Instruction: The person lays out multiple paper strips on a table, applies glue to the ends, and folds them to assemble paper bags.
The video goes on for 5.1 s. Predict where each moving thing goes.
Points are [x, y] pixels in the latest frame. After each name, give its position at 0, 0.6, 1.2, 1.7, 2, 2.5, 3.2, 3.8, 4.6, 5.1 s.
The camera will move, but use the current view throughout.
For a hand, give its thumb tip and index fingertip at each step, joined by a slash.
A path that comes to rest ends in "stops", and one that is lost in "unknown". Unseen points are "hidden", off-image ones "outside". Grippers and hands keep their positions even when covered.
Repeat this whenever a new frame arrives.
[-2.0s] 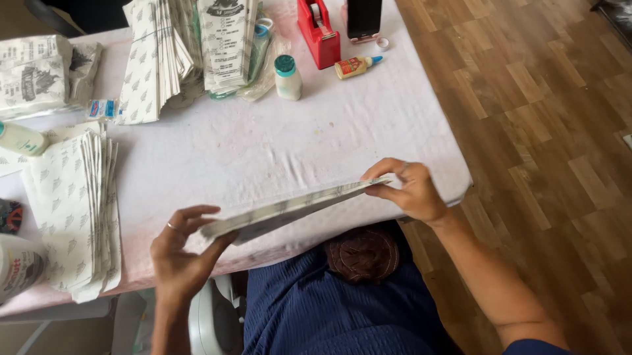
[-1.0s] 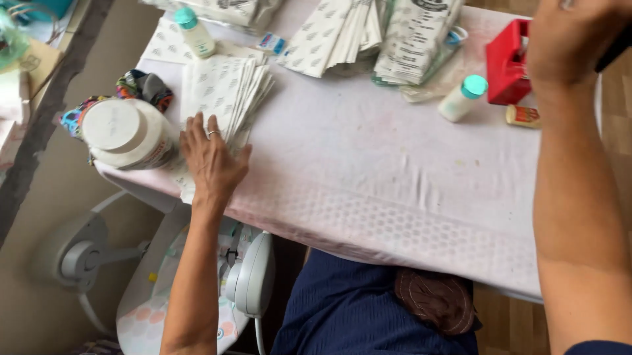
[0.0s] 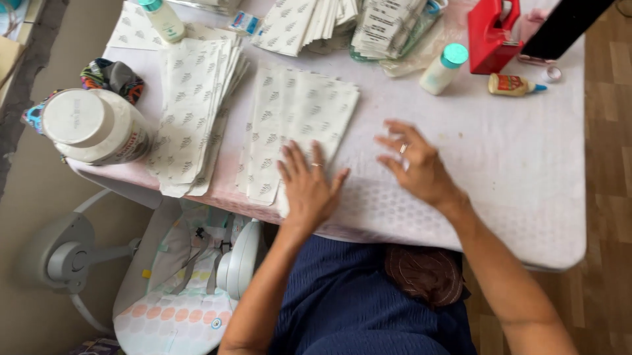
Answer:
leaf-print paper strip: [321, 123] [460, 168] [470, 166] [473, 169] [468, 170] [531, 179] [559, 179] [559, 179] [558, 178] [582, 186]
leaf-print paper strip: hidden [390, 160] [390, 160] [390, 160] [390, 160] [397, 147] [467, 170] [485, 171] [487, 170] [532, 176]
leaf-print paper strip: hidden [365, 141] [372, 143] [372, 143] [372, 143] [372, 143] [396, 148] [387, 152] stops
leaf-print paper strip: hidden [319, 119] [332, 137] stops
left hand: [350, 171]/[313, 143] [343, 190]/[356, 158] [453, 249]/[450, 237] [456, 240]/[452, 237] [445, 242]/[452, 236] [376, 217]/[405, 184] [411, 206]/[414, 185] [470, 248]/[465, 242] [462, 242]/[480, 221] [506, 251]/[522, 231]
right hand: [378, 156]/[374, 138] [446, 224]/[450, 199] [459, 245]/[465, 234] [466, 242]/[472, 243] [476, 244]/[474, 242] [521, 245]/[521, 228] [459, 249]/[465, 227] [476, 246]/[479, 243] [538, 243]/[546, 228] [558, 249]/[566, 234]

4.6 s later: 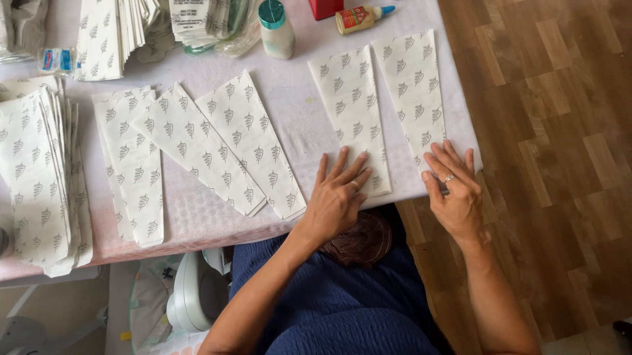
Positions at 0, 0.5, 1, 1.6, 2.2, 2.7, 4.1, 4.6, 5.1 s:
leaf-print paper strip: [416, 101] [442, 99] stops
leaf-print paper strip: [353, 118] [394, 108] [398, 113] stops
leaf-print paper strip: [251, 140] [251, 140] [284, 130] [307, 129] [308, 128] [352, 114] [363, 120] stops
leaf-print paper strip: [196, 146] [196, 146] [196, 146] [196, 146] [196, 146] [196, 146] [311, 127] [306, 132] [305, 131]
left hand: [363, 196]/[370, 170] [404, 188]/[411, 163] [306, 198]/[313, 170] [333, 212]/[329, 204] [327, 206]/[329, 194] [367, 196]/[369, 167] [330, 212]/[324, 197] [327, 212]/[325, 207] [326, 205]/[323, 198]
right hand: [424, 171]/[425, 154] [444, 169]/[446, 152] [392, 184]/[390, 169] [338, 209]/[340, 202] [344, 199]/[345, 197] [405, 182]/[408, 162] [338, 214]/[332, 196] [333, 209]/[334, 206] [330, 205]/[334, 200]

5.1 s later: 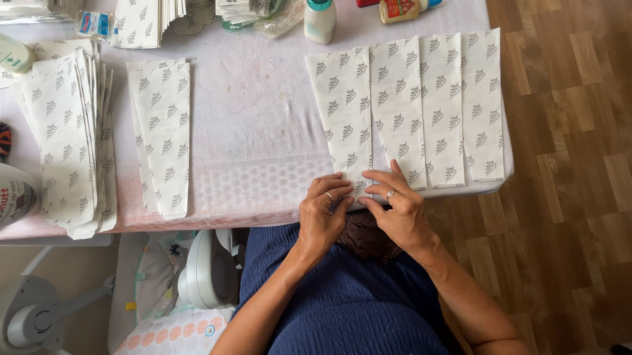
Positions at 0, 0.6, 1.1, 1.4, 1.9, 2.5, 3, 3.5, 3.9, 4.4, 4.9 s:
leaf-print paper strip: [344, 118] [357, 115] [364, 120] stops
leaf-print paper strip: [166, 136] [166, 136] [166, 136] [202, 134] [320, 121] [321, 123] [320, 124] [327, 127] stops
leaf-print paper strip: [139, 140] [139, 140] [139, 140] [139, 140] [139, 140] [139, 140] [139, 140] [143, 131] [268, 125] [280, 128] [273, 132]
left hand: [354, 196]/[353, 189] [364, 194]/[370, 175] [256, 170]/[259, 152] [205, 188]/[205, 150] [341, 160]/[326, 134] [334, 204]/[331, 200] [326, 198]/[330, 194] [163, 167]/[149, 151] [270, 176]/[274, 158] [309, 162]/[293, 145] [302, 212]/[298, 202]
right hand: [359, 196]/[364, 192] [406, 188]/[410, 170] [376, 190]/[373, 175] [374, 191]/[371, 176] [370, 193]/[368, 175] [341, 205]/[345, 201] [347, 196]/[346, 196] [344, 196]/[337, 192] [341, 196]/[341, 189] [341, 197]/[341, 190] [306, 212]/[305, 200]

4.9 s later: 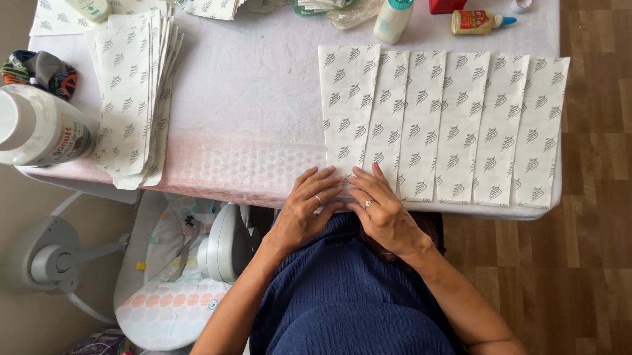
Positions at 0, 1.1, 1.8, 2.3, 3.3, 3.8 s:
leaf-print paper strip: hidden [127, 86] [312, 106] [304, 111] stops
left hand: [344, 202]/[343, 192] [175, 132]/[138, 115] [294, 161]/[286, 143] [322, 150]/[307, 129] [297, 191]/[296, 190] [297, 187]/[293, 187]
right hand: [346, 203]/[349, 191] [348, 192]/[351, 190] [349, 193]/[346, 187] [352, 194]/[344, 186] [308, 193]/[314, 193] [310, 190]/[316, 191]

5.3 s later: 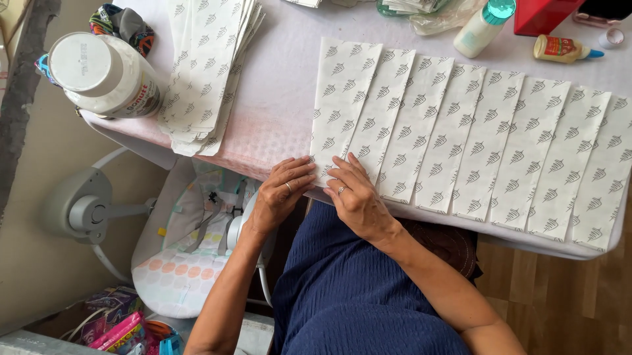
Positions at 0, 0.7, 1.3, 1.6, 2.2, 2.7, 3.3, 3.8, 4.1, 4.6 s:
leaf-print paper strip: hidden hidden [209, 63] [208, 65] [257, 75] [271, 75] [206, 45] [182, 42] [172, 40] [187, 45]
left hand: [315, 185]/[318, 178] [315, 173]/[316, 172] [218, 109]/[202, 94] [219, 106]/[216, 98] [261, 127]/[263, 128] [264, 123]/[245, 108] [193, 98]/[200, 108] [184, 66]/[184, 64] [174, 57]/[177, 67] [188, 55]/[195, 59]
right hand: [324, 187]/[328, 181] [328, 181]/[332, 179] [330, 182]/[325, 170] stops

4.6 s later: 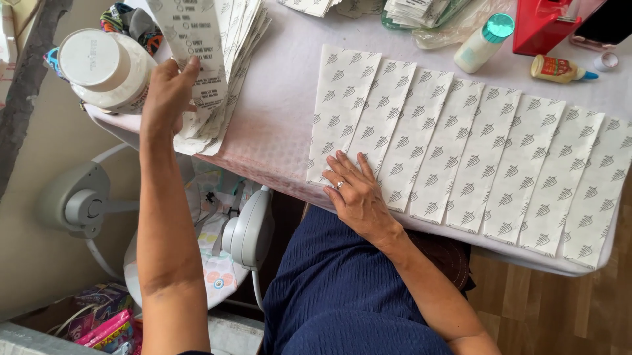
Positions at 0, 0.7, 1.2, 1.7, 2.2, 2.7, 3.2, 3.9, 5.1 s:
leaf-print paper strip: [196, 47] [211, 53] [292, 94] [306, 99] [301, 103] [303, 102] stops
leaf-print paper strip: hidden hidden [200, 63] [200, 63] [200, 63] [200, 63] [200, 63] [203, 63] [272, 91]
left hand: [196, 56]/[202, 61] [226, 82]/[218, 83] [312, 168]/[301, 137] [297, 156]/[304, 134] [284, 179]/[283, 166] [279, 174]/[280, 171] [289, 171]/[280, 164] [208, 110]/[201, 105] [265, 154]/[263, 142]
right hand: [327, 187]/[324, 171] [323, 187]/[323, 173] [323, 187]/[323, 167] [322, 187]/[323, 167] [296, 183]/[298, 170] [287, 180]/[293, 176] [295, 175]/[299, 176] [290, 173]/[288, 164] [290, 175]/[289, 164]

